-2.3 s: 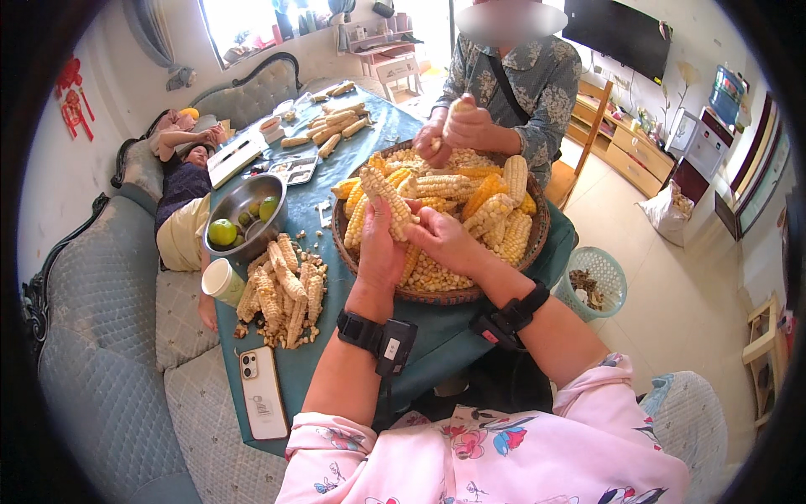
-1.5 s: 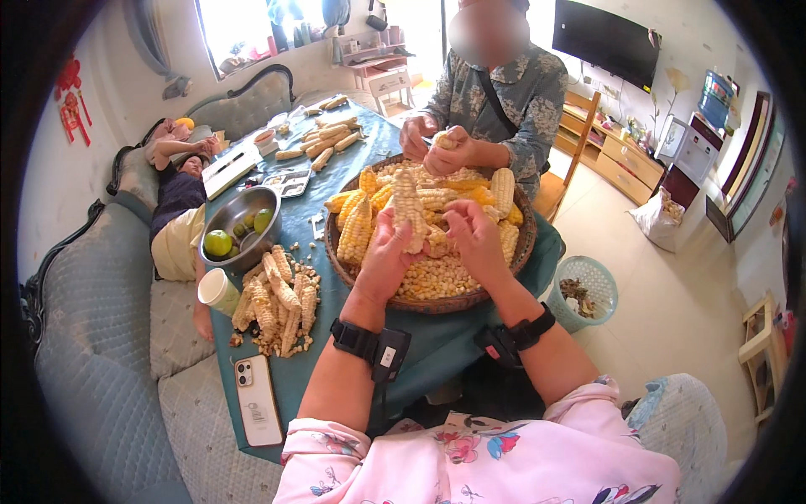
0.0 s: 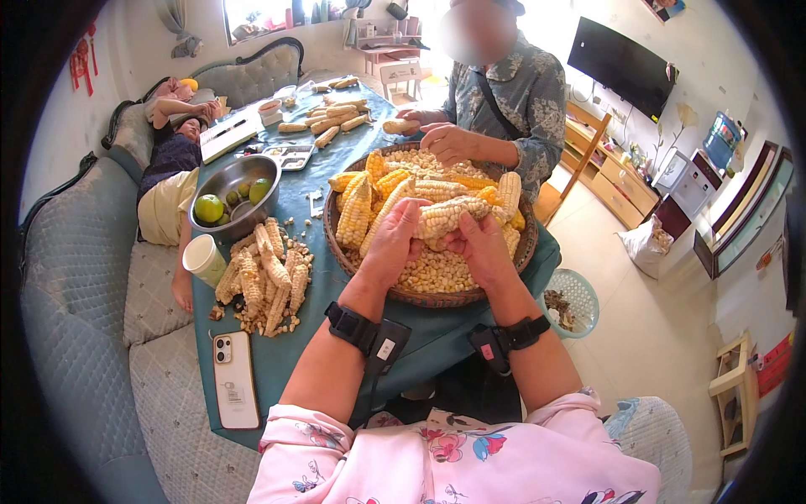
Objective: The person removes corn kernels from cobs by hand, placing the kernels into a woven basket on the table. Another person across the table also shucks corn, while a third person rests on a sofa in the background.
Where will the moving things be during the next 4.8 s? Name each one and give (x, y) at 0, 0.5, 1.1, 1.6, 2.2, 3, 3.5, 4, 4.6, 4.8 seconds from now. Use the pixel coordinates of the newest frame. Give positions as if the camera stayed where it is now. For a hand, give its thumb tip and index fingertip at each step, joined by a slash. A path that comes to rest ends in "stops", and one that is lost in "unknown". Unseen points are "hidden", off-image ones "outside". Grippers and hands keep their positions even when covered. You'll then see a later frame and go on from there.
left hand: (419, 204)/(430, 208) (415, 212)/(427, 213) (418, 205)/(430, 207) (425, 209)/(430, 210) (422, 209)/(423, 213) (425, 208)/(434, 213) (431, 213)/(432, 218) (427, 211)/(430, 220) (436, 217)/(436, 219) (429, 212)/(438, 213)

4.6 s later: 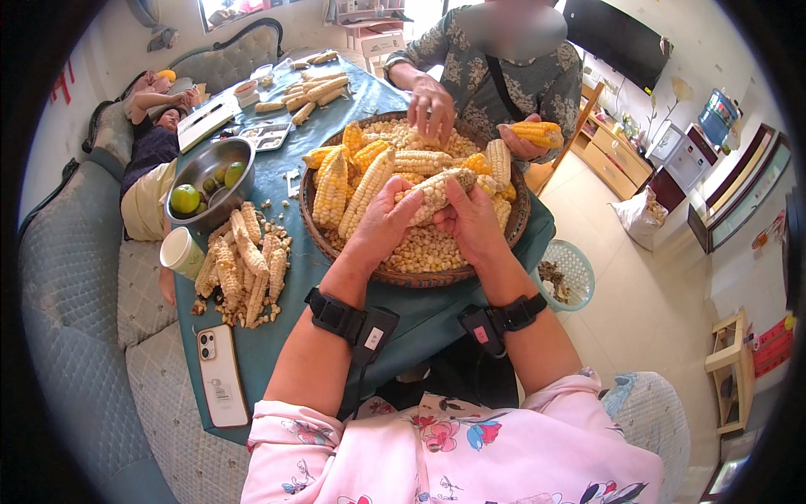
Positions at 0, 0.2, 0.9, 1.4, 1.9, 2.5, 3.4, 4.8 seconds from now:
pale corn cob: (436, 194) (435, 196) (443, 185) (405, 170) (380, 174) (369, 167) (388, 174) (397, 180)
left hand: (418, 190)/(419, 192) (411, 185)/(421, 185) (418, 189)/(424, 184) (409, 190)/(405, 171) (398, 184)/(389, 168) (390, 182)/(385, 170) (374, 171)/(400, 165) (385, 174)/(407, 168)
right hand: (450, 179)/(441, 182) (450, 178)/(441, 183) (456, 178)/(450, 164) (429, 172)/(421, 162) (419, 199)/(417, 183) (417, 202)/(414, 185) (408, 200)/(413, 185) (419, 193)/(419, 187)

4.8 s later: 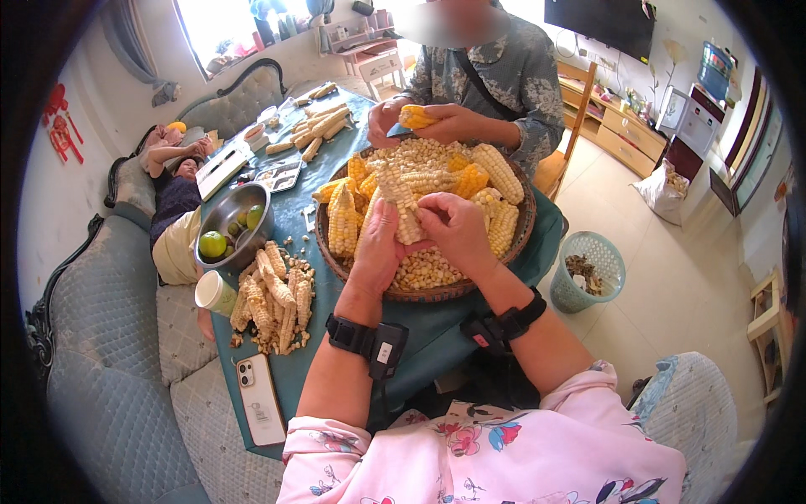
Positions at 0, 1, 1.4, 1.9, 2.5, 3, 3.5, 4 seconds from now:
pale corn cob: (399, 204) (384, 207) (389, 201) (384, 204) (377, 201) (379, 202) stops
left hand: (387, 200)/(408, 190) (361, 198)/(399, 207) (373, 199)/(396, 192) stops
right hand: (421, 212)/(421, 207) (559, 218)/(559, 211) (414, 239)/(396, 198) (411, 244)/(391, 208) (410, 248)/(398, 208) (411, 245)/(406, 200) (411, 242)/(400, 203) (408, 246)/(396, 203)

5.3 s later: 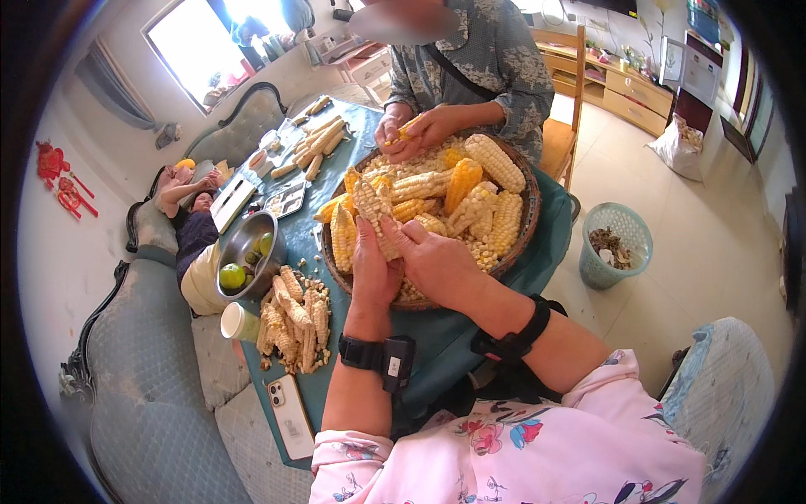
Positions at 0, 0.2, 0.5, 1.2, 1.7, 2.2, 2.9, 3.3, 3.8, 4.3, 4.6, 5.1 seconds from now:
pale corn cob: (375, 218) (376, 219) (381, 218) (380, 217) (379, 219) (382, 219) (379, 220) (381, 217) (408, 213) (391, 212) (400, 208) (403, 207)
left hand: (357, 218)/(387, 206) (356, 217)/(386, 205) (364, 217)/(390, 205) (359, 217)/(388, 205) (360, 218)/(387, 204) (364, 218)/(389, 204) (355, 218)/(389, 205) (367, 218)/(387, 208) (397, 227)/(404, 207) (376, 215)/(393, 199) (390, 216)/(400, 196) (393, 217)/(402, 198)
right hand: (410, 256)/(390, 216) (407, 255)/(392, 212) (411, 253)/(400, 205) (412, 248)/(403, 206) (410, 252)/(395, 216) (411, 247)/(403, 210) (412, 249)/(398, 216) (412, 245)/(407, 209) (410, 228)/(423, 238) (413, 227)/(427, 231) (403, 236)/(429, 230) (414, 227)/(423, 225)

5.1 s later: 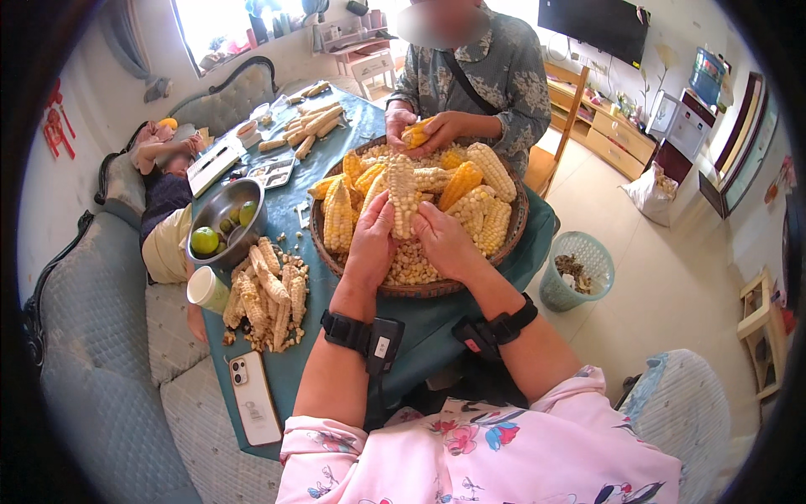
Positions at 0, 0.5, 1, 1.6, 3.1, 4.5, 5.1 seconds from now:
left hand: (391, 203)/(400, 188) (397, 204)/(407, 190) (399, 204)/(409, 189) (382, 198)/(393, 182) (404, 205)/(413, 193) (390, 199)/(398, 185) (416, 219)/(399, 181)
right hand: (412, 215)/(417, 217) (416, 214)/(424, 218) (425, 208)/(424, 217) (416, 218)/(424, 218) (424, 213)/(427, 210) (437, 201)/(434, 206) (422, 213)/(420, 219)

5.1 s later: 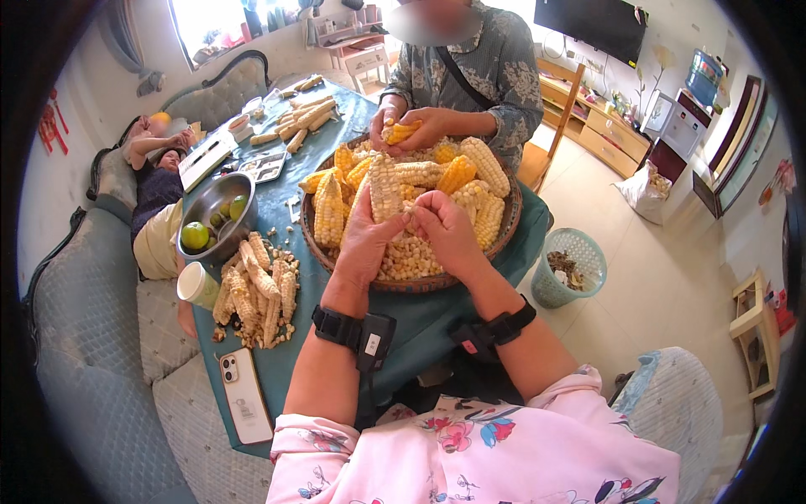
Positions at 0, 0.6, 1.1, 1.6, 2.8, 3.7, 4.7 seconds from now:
pale corn cob: (385, 193) (351, 186) (356, 199) (372, 189) (388, 190) (385, 188) (379, 192)
left hand: (409, 214)/(392, 175) (371, 208)/(350, 183) (368, 215)/(354, 191) (350, 189)/(377, 180) (365, 187)/(387, 173) (365, 188)/(381, 170) (359, 189)/(380, 173)
right hand: (415, 208)/(413, 213) (604, 212)/(608, 205) (598, 259)/(600, 254) (402, 220)/(411, 221) (386, 200)/(380, 201) (380, 210)/(385, 209) (388, 206)/(379, 213)

